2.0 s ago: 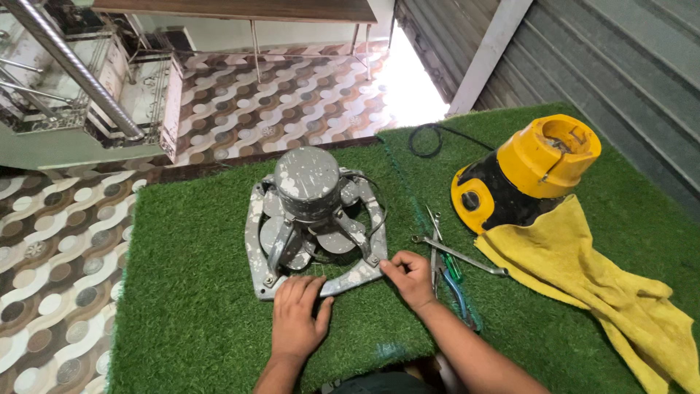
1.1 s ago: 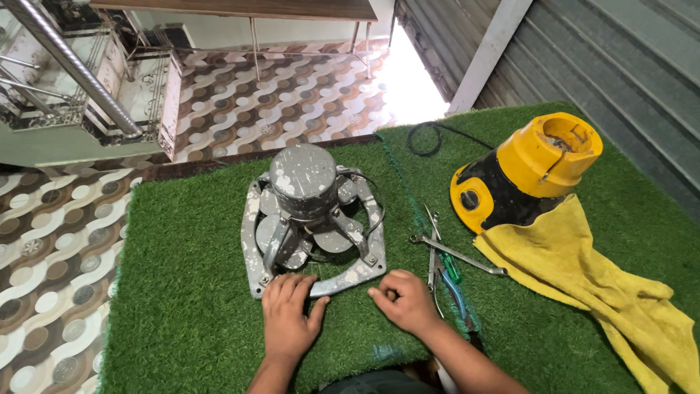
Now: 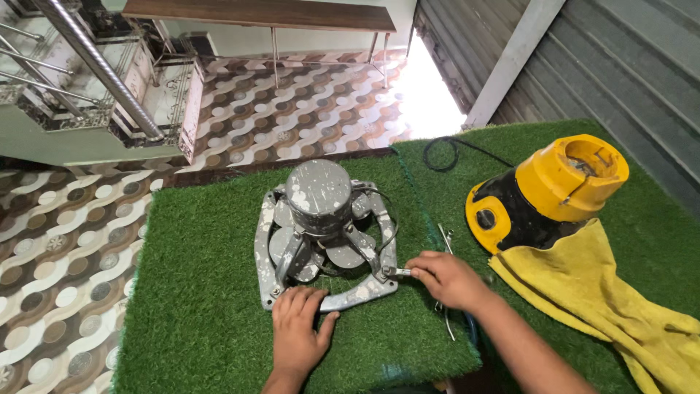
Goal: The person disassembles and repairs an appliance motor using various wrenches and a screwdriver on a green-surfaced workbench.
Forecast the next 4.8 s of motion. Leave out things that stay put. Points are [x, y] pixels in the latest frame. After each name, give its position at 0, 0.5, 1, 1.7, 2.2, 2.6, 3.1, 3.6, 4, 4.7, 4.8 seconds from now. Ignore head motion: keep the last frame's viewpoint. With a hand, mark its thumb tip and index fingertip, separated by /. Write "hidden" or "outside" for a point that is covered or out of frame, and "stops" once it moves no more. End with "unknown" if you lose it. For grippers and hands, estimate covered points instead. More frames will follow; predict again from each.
long silver ring wrench: [435, 275] [430, 251] [434, 283] [388, 334] [340, 305] [364, 326] [441, 248] [414, 286] [414, 289] stops
right hand: [413, 275]/[409, 268] [406, 260]/[404, 258] [404, 275]/[408, 280] [389, 293]/[377, 296] [373, 280]/[360, 282] [381, 288]/[369, 296] [421, 237]/[422, 258] [380, 281]/[390, 273] [381, 284]/[391, 275] [391, 284]/[399, 278] [395, 281]/[401, 279]

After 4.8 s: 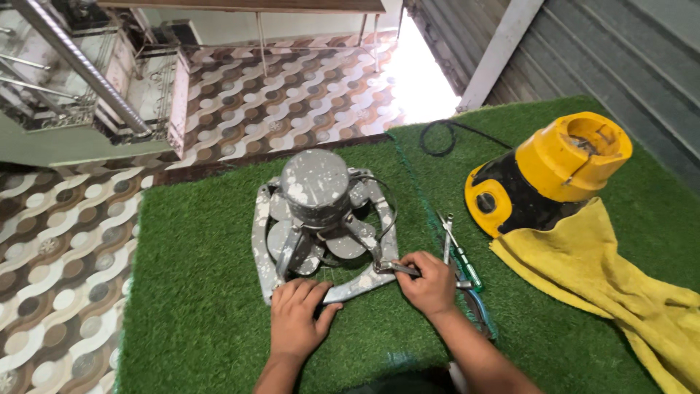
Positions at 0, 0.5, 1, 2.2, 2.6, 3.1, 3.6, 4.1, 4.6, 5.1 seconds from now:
gray paint-flecked fan motor with frame: [322, 223] [322, 223] [322, 223] [322, 223] [322, 223] [322, 223] [322, 223] [328, 211] stops
long silver ring wrench: [422, 274] [419, 272] [420, 271] [428, 291] [470, 276] [473, 267] stops
left hand: [340, 304]/[328, 284] [342, 307]/[331, 286] [344, 303]/[336, 282] [320, 317]/[339, 290] [331, 319]/[340, 293] [333, 316]/[337, 290] [332, 313]/[334, 293] [323, 293]/[321, 271] stops
right hand: [397, 266]/[403, 263] [392, 274]/[393, 260] [395, 270]/[398, 259] [396, 284]/[404, 273] [429, 268]/[444, 258] [390, 276]/[397, 265] [393, 277]/[395, 264] [390, 282]/[395, 258] [385, 270]/[394, 258] [386, 261]/[393, 251]

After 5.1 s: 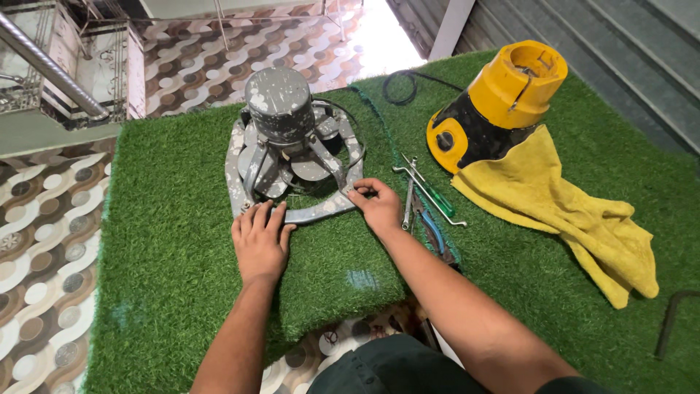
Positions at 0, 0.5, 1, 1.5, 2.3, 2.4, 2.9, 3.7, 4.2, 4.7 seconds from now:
left hand: [293, 224]/[282, 203] [293, 223]/[284, 201] [295, 230]/[278, 204] [274, 219]/[251, 206] [263, 201]/[250, 190] [263, 201]/[249, 193] stops
right hand: [350, 196]/[357, 187] [354, 198]/[355, 186] [356, 201]/[358, 184] [355, 200]/[355, 181] [351, 189]/[353, 182] [353, 187]/[349, 181] [353, 188]/[349, 178] [346, 188]/[347, 179] [347, 191]/[354, 166] [356, 188]/[351, 170]

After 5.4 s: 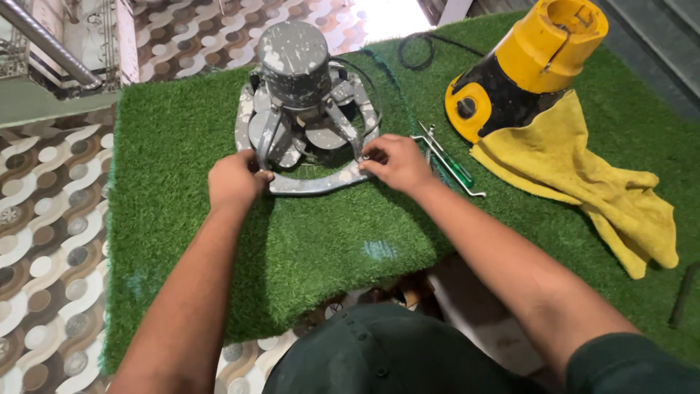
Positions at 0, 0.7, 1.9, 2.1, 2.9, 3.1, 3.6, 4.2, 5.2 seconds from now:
long silver ring wrench: [447, 165] [447, 165] [436, 160] [419, 182] [412, 128] [400, 195] [333, 222] [341, 197] [381, 182]
left hand: [271, 177]/[256, 169] [271, 178]/[256, 172] [274, 163]/[256, 154] [277, 154]/[261, 153] [299, 144]/[284, 159] [304, 149]/[285, 165] [309, 158]/[287, 160] [308, 159]/[281, 147] [303, 171]/[279, 168]
right hand: [363, 167]/[367, 155] [372, 159]/[368, 150] [426, 141]/[428, 135] [382, 161]/[395, 166] [396, 117]/[397, 108] [378, 168]/[366, 167] [308, 191]/[303, 200] [309, 184]/[306, 193] [347, 178]/[349, 176]

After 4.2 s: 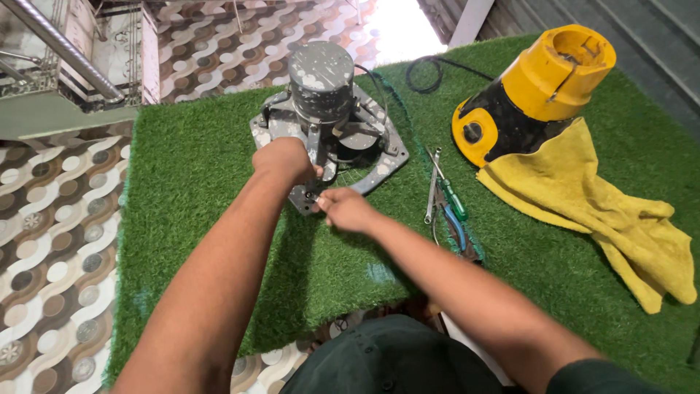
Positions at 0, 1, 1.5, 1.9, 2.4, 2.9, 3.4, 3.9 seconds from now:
long silver ring wrench: [350, 214] [390, 201] [399, 199] [398, 198] [425, 182] [419, 171] [435, 173] [435, 173]
left hand: [320, 176]/[294, 163] [314, 188]/[291, 184] [313, 200]/[296, 197] [316, 196]/[301, 201] [314, 200]/[302, 199] [308, 170]/[294, 169] [315, 152]/[302, 138] [314, 151]/[305, 135]
right hand: [319, 200]/[317, 209] [357, 196]/[359, 194] [373, 192]/[377, 194] [373, 189]/[378, 192] [405, 160]/[406, 162] [395, 151]/[397, 129] [307, 204]/[322, 187] [320, 191]/[321, 185]

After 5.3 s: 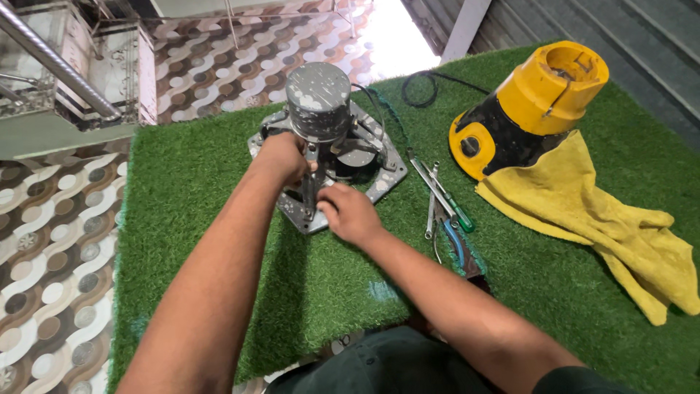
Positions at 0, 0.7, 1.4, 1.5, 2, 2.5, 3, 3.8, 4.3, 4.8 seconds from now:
gray paint-flecked fan motor with frame: [323, 146] [322, 143] [323, 143] [323, 143] [323, 143] [324, 143] [325, 138] [328, 142] [307, 134] [320, 132]
long silver ring wrench: [433, 188] [433, 188] [433, 188] [433, 188] [433, 188] [438, 186] [439, 191] [318, 184] [357, 146] [386, 134]
left hand: [315, 168]/[305, 159] [317, 168]/[305, 160] [317, 169]/[304, 160] [317, 167]/[305, 160] [316, 171]/[305, 158] [318, 167]/[308, 165] [310, 149]/[294, 156] [295, 128]/[285, 119] [282, 148]/[282, 151] [315, 150]/[303, 154]
right hand: [314, 213]/[320, 199] [314, 214]/[321, 201] [311, 212]/[311, 207] [315, 213]/[315, 208] [437, 169]/[435, 164] [425, 195]/[434, 182] [432, 179]/[436, 180] [313, 195]/[321, 185] [361, 156]/[350, 138] [381, 155]/[385, 144]

